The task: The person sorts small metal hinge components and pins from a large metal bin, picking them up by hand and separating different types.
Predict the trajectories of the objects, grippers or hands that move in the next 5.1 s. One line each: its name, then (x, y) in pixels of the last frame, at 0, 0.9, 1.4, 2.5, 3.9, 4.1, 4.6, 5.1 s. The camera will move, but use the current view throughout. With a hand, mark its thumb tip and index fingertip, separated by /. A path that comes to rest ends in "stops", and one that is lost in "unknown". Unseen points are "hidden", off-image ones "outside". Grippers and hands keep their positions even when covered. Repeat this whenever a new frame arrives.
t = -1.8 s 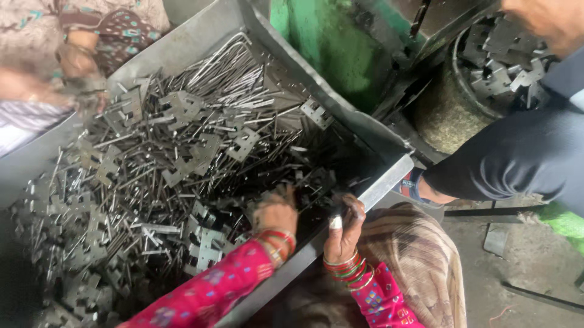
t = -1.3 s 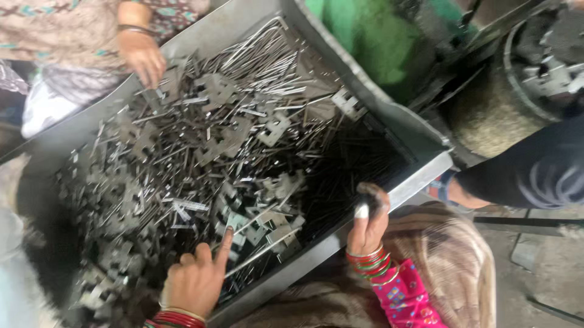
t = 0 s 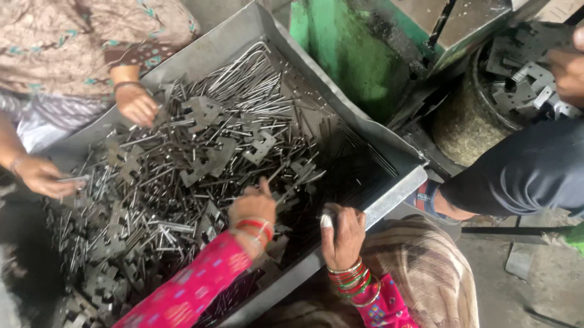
U-shaped metal rod tool with hooked ends: (281, 180) (137, 287) (145, 297) (152, 288) (139, 318) (172, 301) (203, 258) (203, 291)
notched steel hinge leaf: hidden (307, 150) (306, 137) hidden hidden hidden hidden hidden
left hand: (260, 203)/(259, 181) outside/(120, 322) outside/(136, 325) outside outside outside (120, 320)/(111, 311) (135, 314)/(137, 309)
right hand: (325, 219)/(329, 205) (309, 159)/(313, 148) (299, 145)/(305, 136) (166, 313)/(163, 300) (167, 293)/(137, 295) (204, 279)/(174, 272) (247, 274)/(228, 244) (248, 300)/(224, 275)

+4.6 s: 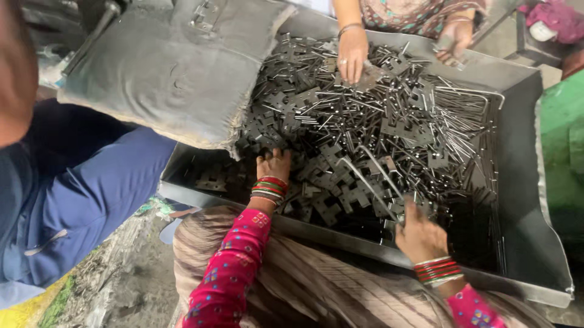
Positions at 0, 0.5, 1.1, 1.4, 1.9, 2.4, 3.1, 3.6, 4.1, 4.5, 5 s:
U-shaped metal rod tool with hooked ends: (378, 186) (361, 204) (280, 197) stops
notched steel hinge leaf: hidden hidden (319, 152) (325, 172) (317, 178) (337, 165) (355, 195) hidden hidden hidden hidden
steel hinge leaf with rust spot: hidden hidden hidden (411, 213) (486, 215) (423, 193) (374, 194) (211, 82) (205, 92) stops
notched steel hinge leaf: hidden hidden hidden hidden hidden hidden hidden hidden hidden (346, 169) (339, 153)
left hand: (283, 161)/(284, 150) (284, 167)/(287, 166) (312, 155)/(311, 147) (326, 178)/(328, 167) (322, 183)/(315, 176) (325, 164)/(324, 160) (361, 204)/(358, 187) (215, 94)/(201, 70) (319, 170)/(322, 168) (334, 173)/(331, 167) (337, 148)/(339, 145)
right hand: (399, 226)/(409, 197) (386, 241)/(395, 212) (318, 225)/(331, 206) (410, 219)/(428, 214) (487, 219)/(484, 204) (417, 201)/(430, 197) (375, 200)/(369, 187) (386, 228)/(418, 212) (382, 215)/(408, 213) (367, 210)/(381, 206) (369, 208)/(369, 206)

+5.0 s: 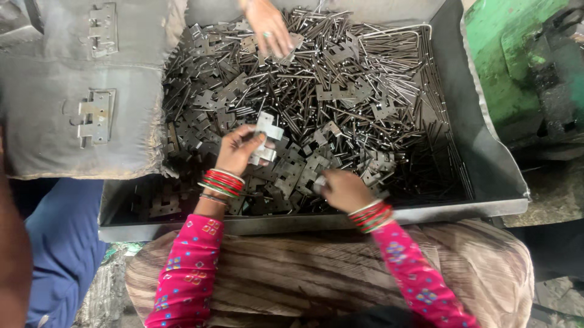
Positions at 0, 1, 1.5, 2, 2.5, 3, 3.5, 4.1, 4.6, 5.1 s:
notched steel hinge leaf: (265, 138) (250, 134) (291, 158) (64, 99) (59, 114) (59, 114) (59, 114) (59, 114) hidden hidden
notched steel hinge leaf: hidden hidden hidden (313, 175) (345, 166) (360, 163) (355, 159) (357, 181) (292, 146) (53, 122)
left hand: (262, 134)/(264, 130) (248, 128)/(251, 128) (298, 172)/(293, 155) (56, 95)/(65, 113) (288, 170)/(277, 170) (298, 185)/(288, 187) (296, 168)/(280, 168) (285, 141)/(305, 160) (282, 164)/(282, 151) (129, 102)/(92, 85)
right hand: (318, 181)/(318, 179) (335, 186)/(337, 178) (315, 159)/(299, 160) (324, 174)/(329, 161) (364, 165)/(366, 157) (346, 159)/(347, 158) (344, 162)/(358, 165) (347, 179)/(348, 170) (319, 186)/(317, 167) (341, 197)/(339, 182)

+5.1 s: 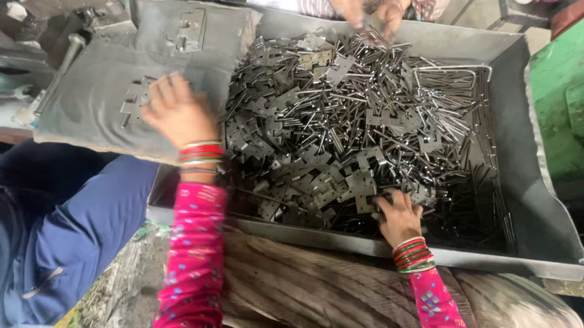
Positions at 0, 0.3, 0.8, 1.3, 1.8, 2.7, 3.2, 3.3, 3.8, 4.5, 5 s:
notched steel hinge leaf: (363, 190) (398, 187) (394, 191) (425, 190) (355, 171) (182, 97) hidden hidden hidden hidden hidden
notched steel hinge leaf: hidden hidden (338, 175) (304, 146) (342, 172) hidden hidden hidden hidden hidden hidden
brownish steel hinge leaf: hidden hidden hidden hidden hidden (435, 174) (374, 186) (369, 185) (422, 195) (354, 158) (189, 83)
notched steel hinge leaf: hidden hidden hidden hidden hidden hidden hidden (345, 194) (339, 149) hidden hidden
left hand: (200, 93)/(174, 75) (318, 178)/(309, 175) (338, 186)/(330, 179) (312, 138)/(309, 133) (339, 184)/(339, 164) (329, 183)/(327, 182) (345, 210)/(347, 192) (345, 203)/(348, 184) (335, 160)/(339, 150) (335, 168)/(338, 153) (184, 92)/(175, 75)
right hand: (377, 215)/(377, 200) (419, 188)/(421, 178) (384, 193)/(386, 186) (415, 183)/(415, 180) (363, 189)/(363, 183) (441, 199)/(449, 194) (370, 189)/(381, 182) (368, 198)/(378, 189) (422, 182)/(408, 179) (373, 158)/(386, 148) (406, 182)/(413, 171)

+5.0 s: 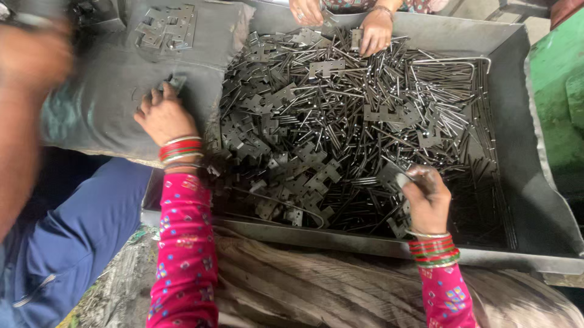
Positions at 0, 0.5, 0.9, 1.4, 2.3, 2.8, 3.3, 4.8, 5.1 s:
brownish steel hinge leaf: (176, 85) (161, 100) stops
notched steel hinge leaf: (394, 178) (454, 203) (351, 182) (441, 192) (341, 164) (133, 75) (127, 98) stops
notched steel hinge leaf: hidden hidden hidden hidden hidden (413, 159) (465, 196) (347, 163) (305, 97)
left hand: (172, 94)/(161, 76) (325, 180)/(317, 178) (326, 182)/(324, 174) (307, 142)/(317, 137) (335, 171)/(331, 154) (130, 107)/(129, 89) (303, 148)/(302, 145) (339, 166)/(342, 152) (292, 122)/(292, 110)
right hand: (404, 183)/(410, 172) (492, 188)/(457, 177) (355, 194)/(357, 180) (446, 177)/(442, 176) (388, 164)/(396, 155) (422, 156)/(429, 157) (514, 186)/(461, 163) (392, 194)/(398, 184) (401, 205)/(421, 193)

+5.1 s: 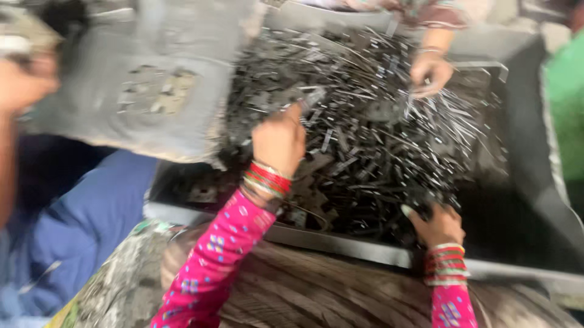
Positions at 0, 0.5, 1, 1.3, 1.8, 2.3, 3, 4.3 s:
notched steel hinge leaf: hidden (417, 200) (425, 194) (455, 194) (476, 198) (379, 174) (338, 150) (166, 96)
left hand: (297, 123)/(298, 111) (113, 83)/(80, 67) (312, 170)/(305, 163) (312, 170)/(308, 172) (309, 134)/(316, 125) (309, 132)/(311, 129) (321, 161)/(325, 148) (315, 219)/(323, 210)
right hand: (403, 210)/(424, 199) (394, 208)/(426, 198) (412, 197)/(424, 191) (474, 199)/(466, 173) (502, 204)/(475, 190) (378, 183)/(381, 169) (372, 194)/(372, 186) (385, 198)/(392, 193)

